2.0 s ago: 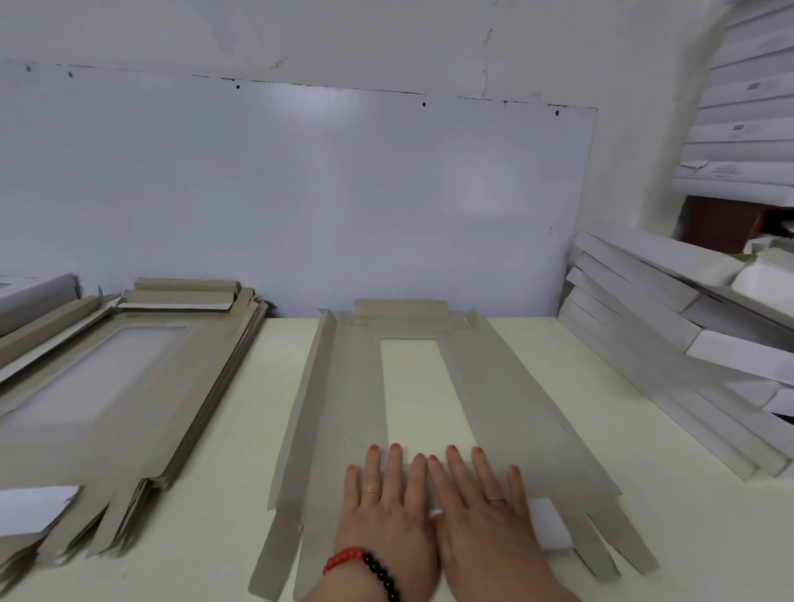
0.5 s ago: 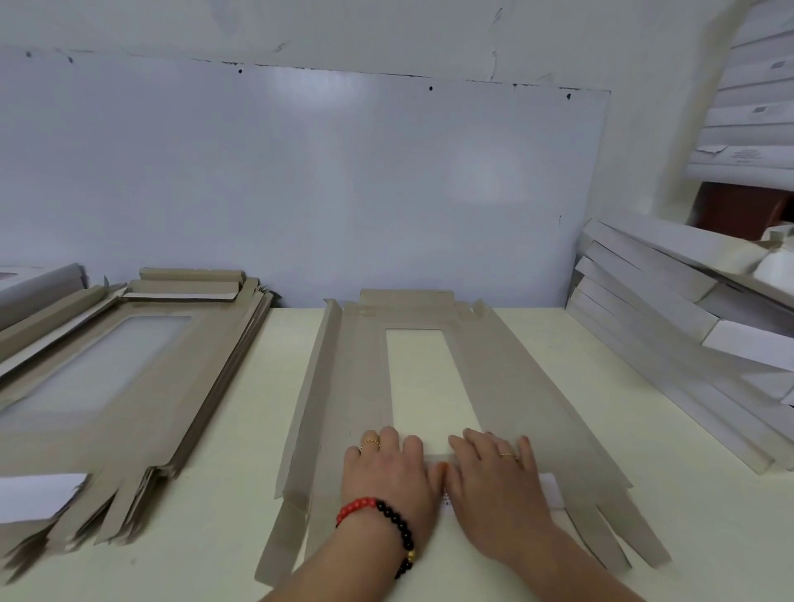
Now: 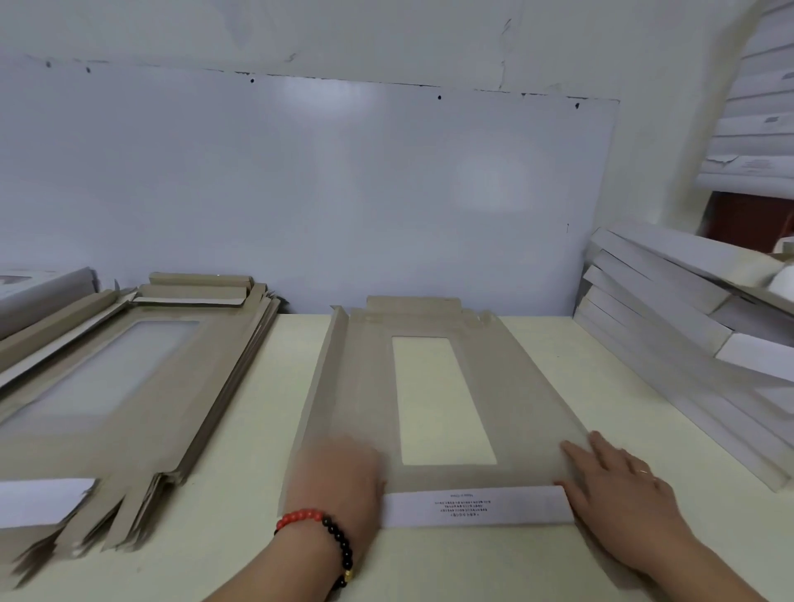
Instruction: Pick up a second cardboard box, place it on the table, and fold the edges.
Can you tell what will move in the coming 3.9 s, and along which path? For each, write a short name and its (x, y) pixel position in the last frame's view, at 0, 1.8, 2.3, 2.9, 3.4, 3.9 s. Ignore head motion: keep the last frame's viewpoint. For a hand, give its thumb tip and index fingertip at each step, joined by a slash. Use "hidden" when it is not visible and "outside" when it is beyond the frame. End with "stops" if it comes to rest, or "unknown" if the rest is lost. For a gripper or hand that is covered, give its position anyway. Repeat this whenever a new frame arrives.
cardboard box with window: (440, 400) (516, 458) (481, 428) (441, 395) stops
left hand: (378, 470)/(363, 459) (476, 534)/(480, 495) unknown

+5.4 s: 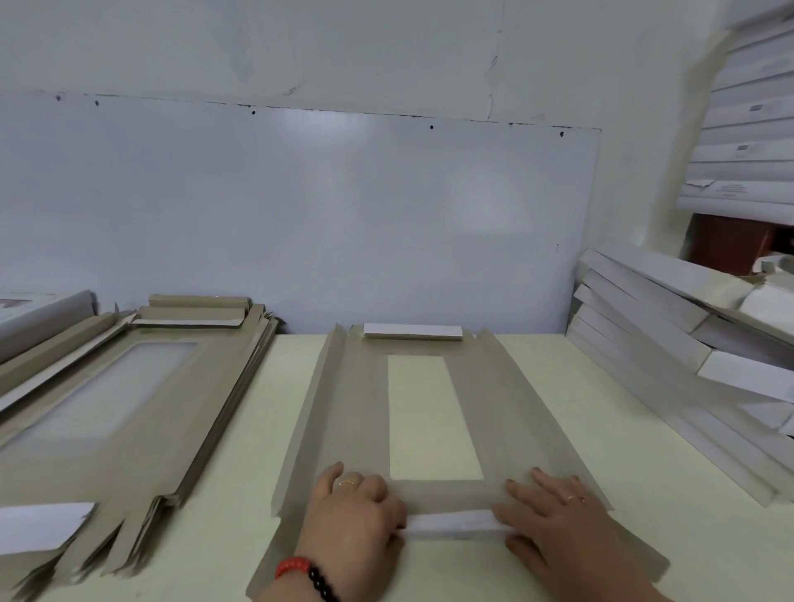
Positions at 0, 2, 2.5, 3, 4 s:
left hand: (402, 566)/(401, 537) (443, 544)/(443, 518) (413, 556)/(415, 562) (391, 555)/(358, 548) (417, 506)/(426, 462)
right hand: (491, 523)/(495, 531) outside/(466, 563) (444, 535)/(434, 487) (542, 572)/(528, 494) (439, 528)/(433, 512)

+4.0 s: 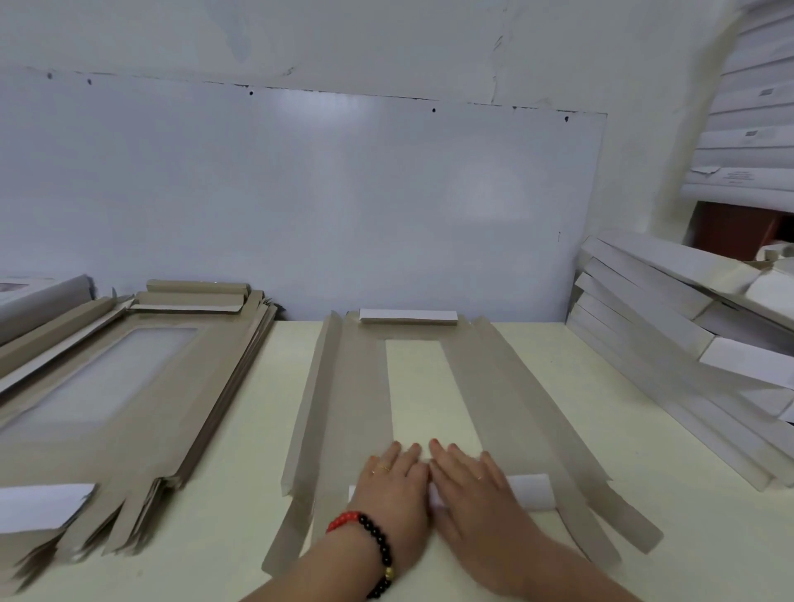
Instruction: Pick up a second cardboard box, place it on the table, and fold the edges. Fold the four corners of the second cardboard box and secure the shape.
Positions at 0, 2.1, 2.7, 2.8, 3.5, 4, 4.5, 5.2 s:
left hand: (416, 489)/(425, 446) (297, 509)/(269, 443) (335, 444)/(346, 441) (331, 449)/(338, 458) (331, 444)/(340, 439) (333, 476)/(358, 484) (303, 558)/(345, 547) (340, 569)/(356, 585)
right hand: (438, 511)/(432, 496) (616, 522)/(604, 497) (544, 449)/(535, 420) (532, 443)/(521, 429) (505, 445)/(503, 434) (538, 477)/(507, 482) (587, 573)/(552, 596) (536, 522)/(529, 513)

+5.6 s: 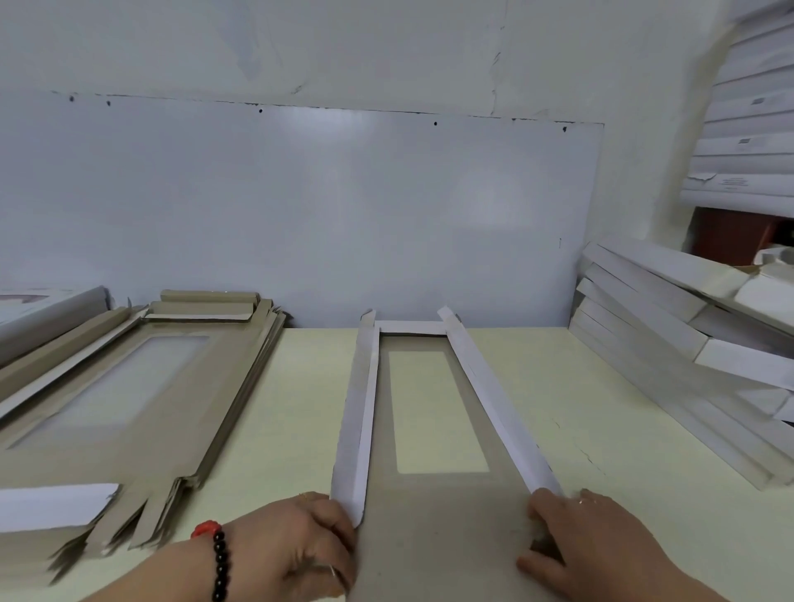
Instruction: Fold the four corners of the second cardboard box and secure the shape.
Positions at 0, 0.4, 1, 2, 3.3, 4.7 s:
cardboard box with window: (434, 412) (434, 411) (432, 407) (430, 402) (422, 392) (414, 392)
left hand: (352, 571)/(360, 575) (383, 497)/(391, 486) (363, 495)/(383, 504) (357, 517)/(391, 457) (351, 437)/(352, 425) (350, 482)/(370, 472)
right hand: (510, 541)/(520, 508) (525, 521)/(518, 486) (529, 500)/(524, 510) (570, 523)/(521, 486) (502, 442)/(513, 471) (489, 495)/(514, 483)

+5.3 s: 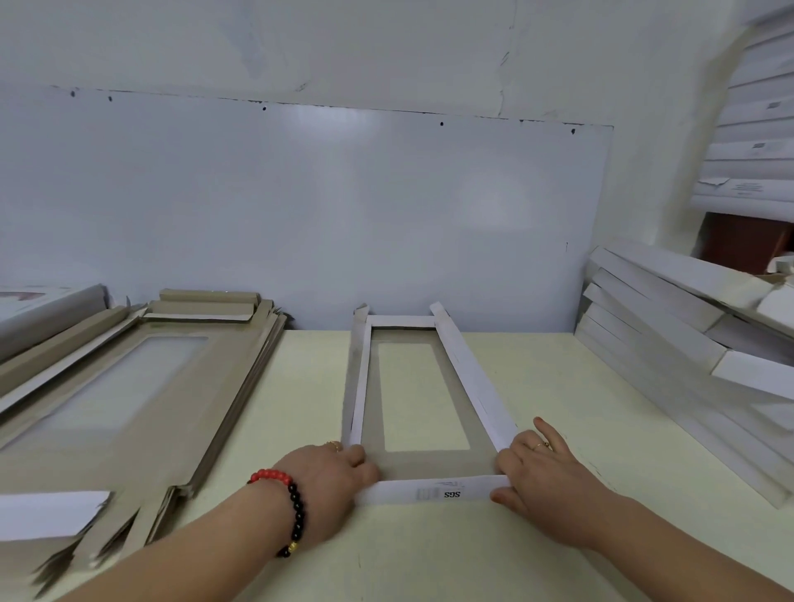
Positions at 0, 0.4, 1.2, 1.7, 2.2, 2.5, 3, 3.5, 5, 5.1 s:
cardboard box with window: (418, 400) (414, 401) (424, 401) (431, 409) (467, 420) (457, 417) (517, 438) (451, 444) (440, 412) (438, 412)
left hand: (352, 487)/(369, 473) (421, 493)/(435, 480) (410, 485)/(420, 480) (470, 570)/(423, 528) (399, 564)/(394, 541) (292, 441)/(314, 430) (463, 467)/(471, 454) (362, 442)/(376, 441) (336, 510)/(360, 511) (340, 518)/(356, 517)
right hand: (488, 480)/(501, 467) (486, 478)/(480, 476) (503, 513)/(523, 506) (473, 546)/(472, 543) (446, 502)/(445, 498) (509, 474)/(513, 468) (469, 488)/(486, 497) (618, 506)/(548, 490) (568, 520)/(559, 530) (559, 521)/(546, 525)

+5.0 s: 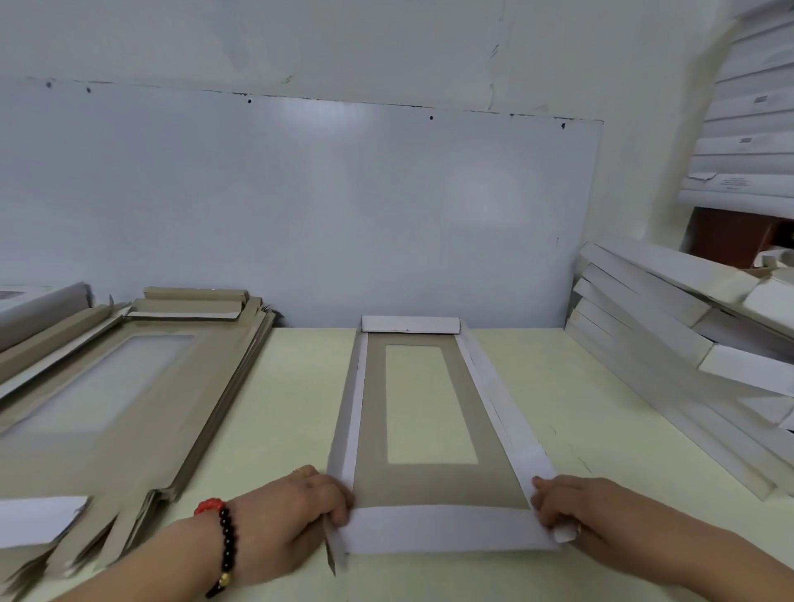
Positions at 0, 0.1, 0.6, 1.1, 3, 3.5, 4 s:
left hand: (322, 511)/(347, 511) (326, 520)/(343, 518) (329, 533)/(351, 532) (323, 527)/(341, 545) (330, 528)/(344, 525) (332, 529)/(339, 524) (372, 503)/(353, 510)
right hand: (556, 516)/(548, 527) (547, 518)/(535, 522) (520, 494)/(530, 501) (521, 490)/(528, 502) (485, 506)/(499, 512) outside/(517, 601) (559, 601)/(511, 562)

